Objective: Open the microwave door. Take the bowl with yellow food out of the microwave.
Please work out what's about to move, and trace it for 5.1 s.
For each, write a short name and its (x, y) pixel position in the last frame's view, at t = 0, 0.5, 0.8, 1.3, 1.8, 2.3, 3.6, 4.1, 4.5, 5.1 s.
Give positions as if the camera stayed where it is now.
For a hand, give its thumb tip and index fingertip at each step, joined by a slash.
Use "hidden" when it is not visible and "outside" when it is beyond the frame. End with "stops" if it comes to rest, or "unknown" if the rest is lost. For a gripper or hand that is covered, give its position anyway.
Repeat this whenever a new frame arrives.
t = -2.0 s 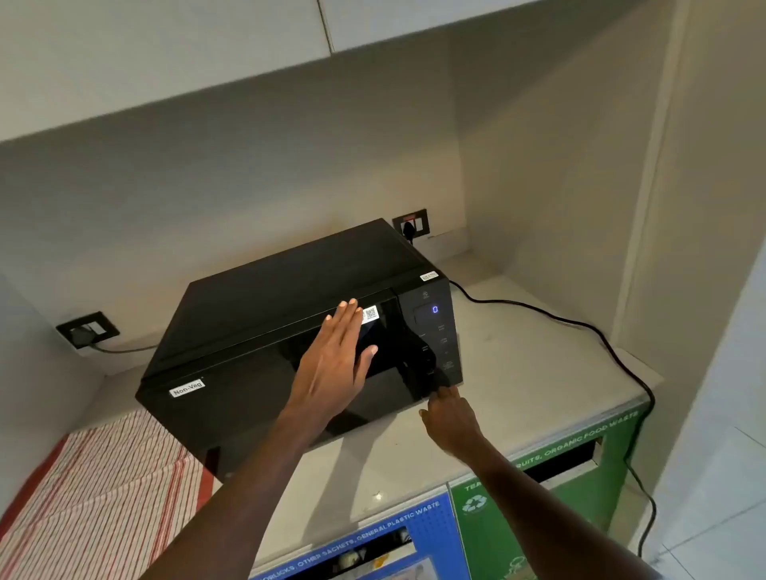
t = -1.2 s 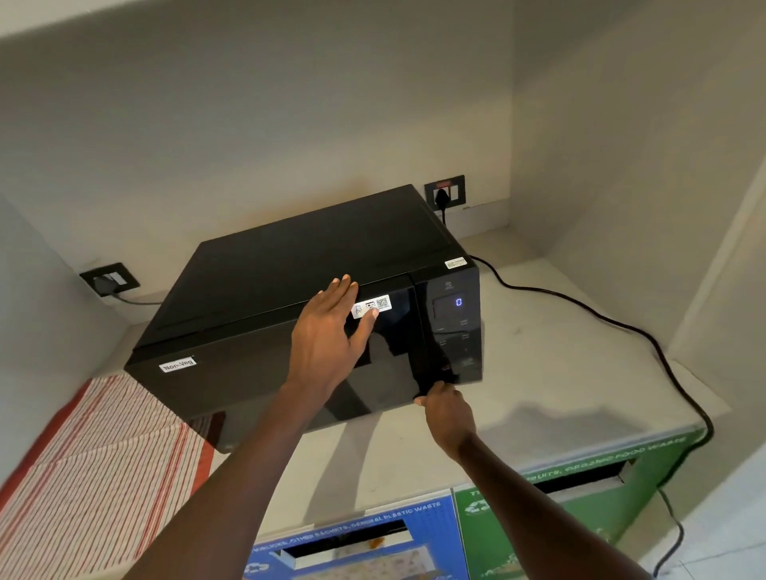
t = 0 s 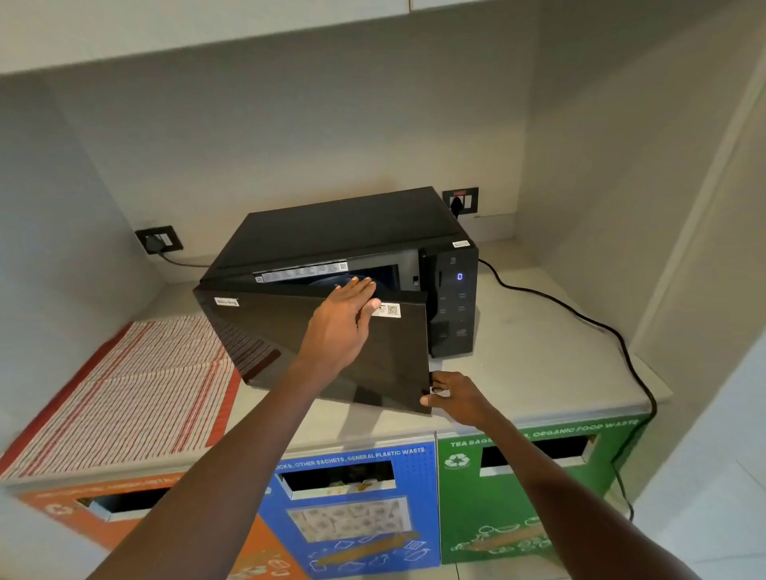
black microwave door: (323, 347) (310, 373) (300, 392) (258, 429) (215, 446) (179, 441) stops
left hand: (374, 301)/(371, 281) (344, 342)/(346, 318) (310, 367)/(313, 349) (261, 400)/(243, 359) (213, 408)/(201, 410) (279, 393)/(264, 400) (292, 317)/(295, 315) (301, 307)/(311, 309) (305, 314)/(307, 315) (290, 324)/(288, 325)
right hand: (422, 400)/(419, 383) (415, 409)/(410, 427) (388, 457)/(384, 454) (313, 531)/(312, 523) (260, 567)/(253, 559) (320, 467)/(316, 470) (347, 295)/(353, 306) (341, 300)/(345, 312) (348, 305)/(349, 322) (337, 307)/(347, 328)

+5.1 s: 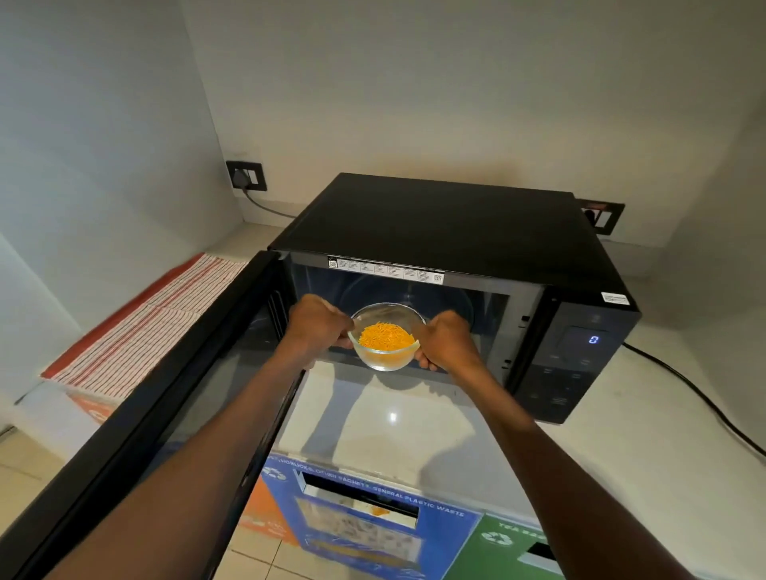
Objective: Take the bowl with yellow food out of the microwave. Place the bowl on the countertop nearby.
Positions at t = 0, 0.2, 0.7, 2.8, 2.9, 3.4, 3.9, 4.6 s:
glass bowl with yellow food: (387, 337) (378, 338) (301, 301) (194, 309) (192, 313) (199, 327) (196, 326) (201, 331)
left hand: (354, 327)/(351, 328) (341, 326)/(334, 327) (249, 285)/(243, 286) (167, 304)/(165, 308) (172, 312)/(166, 313) (169, 320)/(161, 323) (151, 316)/(157, 323) (135, 274)/(144, 276)
right hand: (414, 323)/(418, 353) (407, 318)/(413, 347) (348, 268)/(351, 303) (212, 306)/(211, 305) (216, 307)/(205, 305) unknown

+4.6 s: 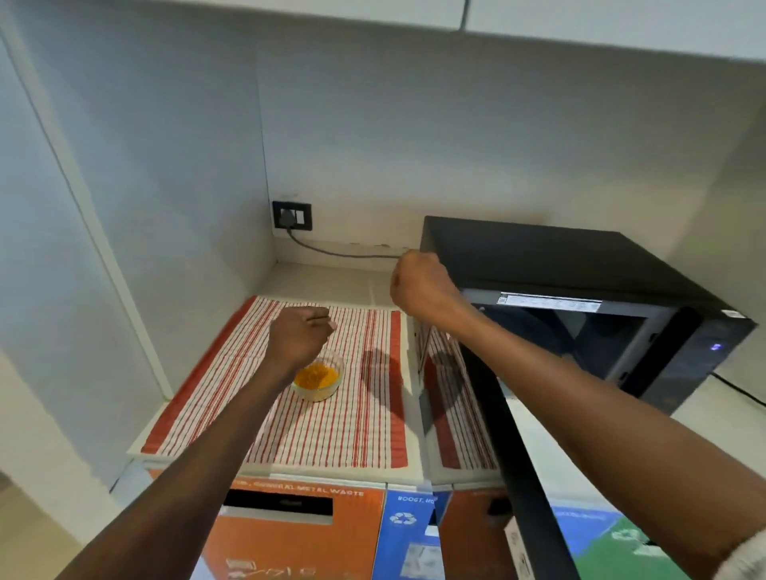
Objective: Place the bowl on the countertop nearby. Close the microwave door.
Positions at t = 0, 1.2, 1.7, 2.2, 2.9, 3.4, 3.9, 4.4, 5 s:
black microwave door: (485, 454) (476, 441) (538, 441) (537, 402) (528, 369) (514, 360) (511, 356) (515, 357) (523, 359)
left hand: (333, 323)/(328, 324) (475, 362)/(458, 334) (513, 353)/(517, 311) (533, 333)/(531, 320) (604, 326)/(589, 300) (587, 317)/(576, 293) (583, 313)/(574, 290) (581, 315)/(576, 289) (595, 319)/(585, 293)
right hand: (394, 289)/(392, 287) (509, 355)/(502, 348) (585, 377)/(577, 371) (653, 375)/(630, 343) (697, 352)/(690, 335) (680, 348)/(682, 309) (676, 337)/(676, 296) stops

